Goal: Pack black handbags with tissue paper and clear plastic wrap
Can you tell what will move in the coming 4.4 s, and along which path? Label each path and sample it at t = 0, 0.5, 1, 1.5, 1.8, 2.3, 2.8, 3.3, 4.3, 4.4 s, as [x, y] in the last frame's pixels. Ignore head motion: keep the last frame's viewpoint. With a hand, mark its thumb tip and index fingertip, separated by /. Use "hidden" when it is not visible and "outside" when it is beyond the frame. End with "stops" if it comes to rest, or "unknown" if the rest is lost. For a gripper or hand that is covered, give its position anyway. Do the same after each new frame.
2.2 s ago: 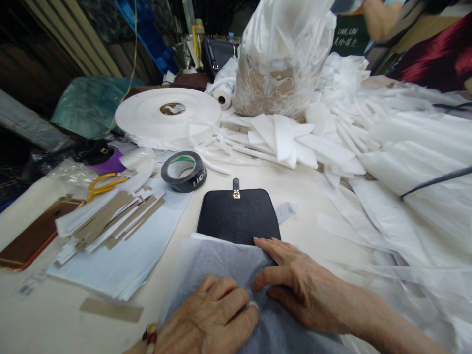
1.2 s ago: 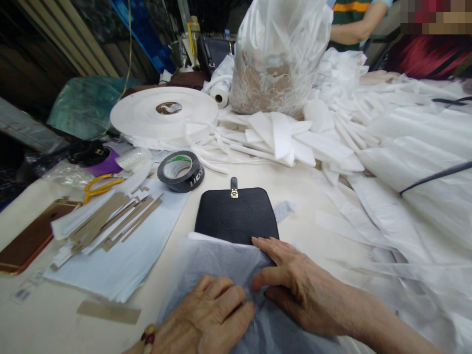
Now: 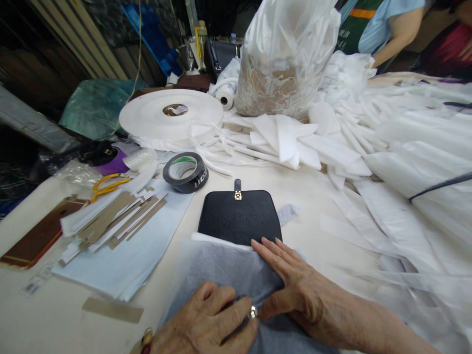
black leather handbag: [240, 282] [240, 282] [240, 282] [240, 282] [240, 282] [240, 282] [240, 282] [240, 282] [251, 332] [252, 342]
white tissue paper sheet: [242, 300] [242, 301] [243, 299] [245, 299] [246, 307] [243, 314] [238, 334] [237, 336] outside outside
left hand: [243, 325]/[257, 324] [242, 327]/[254, 324] [243, 343]/[252, 328] [243, 316]/[251, 263] [245, 319]/[245, 253] [248, 333]/[243, 254] [248, 337]/[247, 261] outside/[246, 256] [243, 344]/[253, 314] [258, 353]/[263, 315]
right hand: [276, 303]/[256, 322] [278, 304]/[254, 314] [281, 312]/[254, 318] [288, 304]/[255, 319] [291, 309]/[255, 322] [289, 312]/[254, 324] [288, 336]/[254, 343] [291, 353]/[258, 350] [257, 346]/[252, 332] [261, 352]/[258, 339]

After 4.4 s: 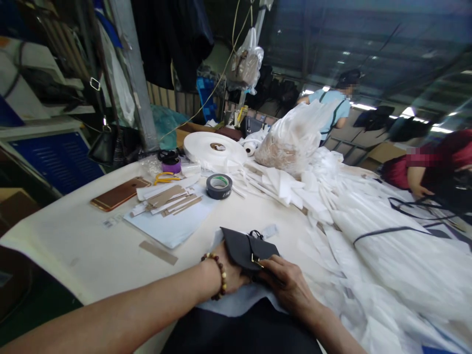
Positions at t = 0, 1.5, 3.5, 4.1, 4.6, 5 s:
black leather handbag: [243, 303] [253, 321] [249, 316] [258, 329] [258, 330] [256, 335]
white tissue paper sheet: [243, 292] [241, 296] [240, 298] [240, 303] [241, 304] [240, 309]
right hand: [261, 272]/[258, 275] [254, 286]/[248, 280] [249, 312]/[244, 314] [252, 303]/[244, 303] [253, 303]/[247, 300] [251, 312]/[247, 316]

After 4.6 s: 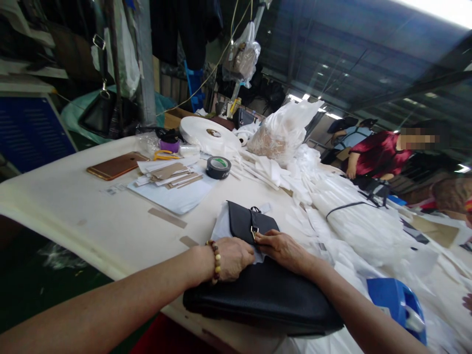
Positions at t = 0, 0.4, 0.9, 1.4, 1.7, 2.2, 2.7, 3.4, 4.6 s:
left hand: [247, 268]/[250, 268] [242, 267]/[245, 271] [258, 253]/[254, 241] [264, 239]/[256, 243] [267, 238]/[258, 240] [269, 231]/[259, 233] [269, 233]/[261, 234] [272, 235]/[263, 237] [268, 234]/[259, 236]
right hand: [260, 247]/[254, 247] [260, 252]/[255, 257] [268, 255]/[259, 237] [275, 257]/[264, 261] [275, 258]/[263, 259] [274, 258]/[262, 259] [274, 261]/[262, 263] [274, 263]/[263, 262] [272, 265]/[271, 272]

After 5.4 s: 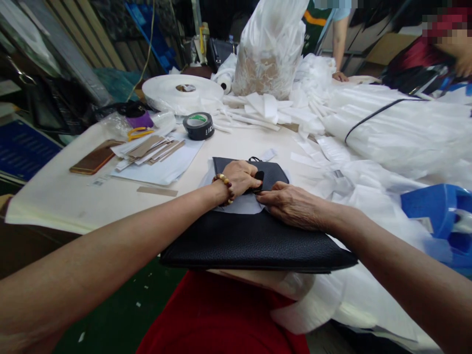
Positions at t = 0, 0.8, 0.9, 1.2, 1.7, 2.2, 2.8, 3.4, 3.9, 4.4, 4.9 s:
black leather handbag: [254, 223] [255, 222] [256, 222] [255, 222] [252, 222] [253, 222] [254, 223] [250, 227] [250, 229] [250, 236] [250, 235]
white tissue paper sheet: [247, 203] [249, 199] [250, 199] [248, 201] [245, 200] [246, 201] [257, 197] [253, 199] [253, 200] [252, 207] [253, 206]
left hand: [259, 184]/[249, 187] [257, 190]/[253, 196] [257, 189]/[254, 195] [253, 191]/[252, 197] [257, 186]/[246, 186] [257, 188]/[248, 187] [255, 195]/[258, 193] [250, 194]/[249, 202] [250, 196]/[250, 205] [250, 206]/[249, 212] [248, 204]/[249, 211]
right hand: [266, 207]/[266, 213] [272, 199]/[262, 204] [272, 200]/[262, 204] [272, 200]/[262, 203] [269, 201]/[258, 205] [268, 203]/[259, 208] [305, 193]/[295, 191] [306, 194]/[289, 188] [306, 197]/[287, 193] [303, 205]/[285, 196] [303, 200]/[288, 201]

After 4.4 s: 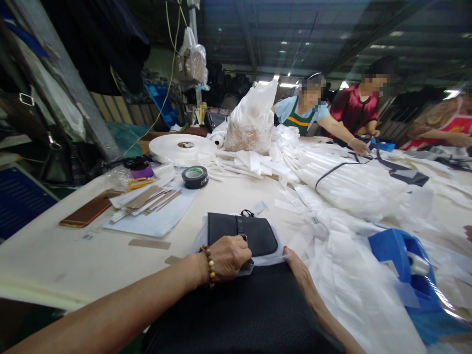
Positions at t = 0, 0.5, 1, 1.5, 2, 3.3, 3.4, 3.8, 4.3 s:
white tissue paper sheet: [243, 259] [244, 258] [245, 261] [238, 264] stops
left hand: [241, 259]/[241, 265] [240, 256]/[241, 264] [243, 254]/[242, 259] [246, 238]/[239, 243] [246, 236]/[240, 240] [246, 237]/[240, 241] [246, 238]/[240, 242] [248, 242]/[241, 246] [252, 246]/[245, 248]
right hand: [287, 256]/[273, 246] [286, 251]/[275, 252] [297, 241]/[287, 234] [247, 278]/[239, 282] [246, 279]/[242, 270] [241, 278]/[246, 269] [241, 278]/[247, 269] [244, 278]/[251, 279] [245, 281]/[253, 281]

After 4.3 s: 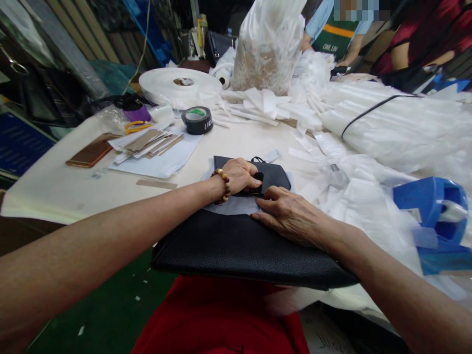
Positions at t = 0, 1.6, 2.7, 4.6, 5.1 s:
black leather handbag: [251, 227] [240, 217] [246, 218] hidden [228, 189]
left hand: [262, 185]/[254, 187] [228, 187]/[230, 199] unknown
right hand: [253, 214]/[261, 217] [264, 207]/[244, 192] [272, 209]/[248, 188] unknown

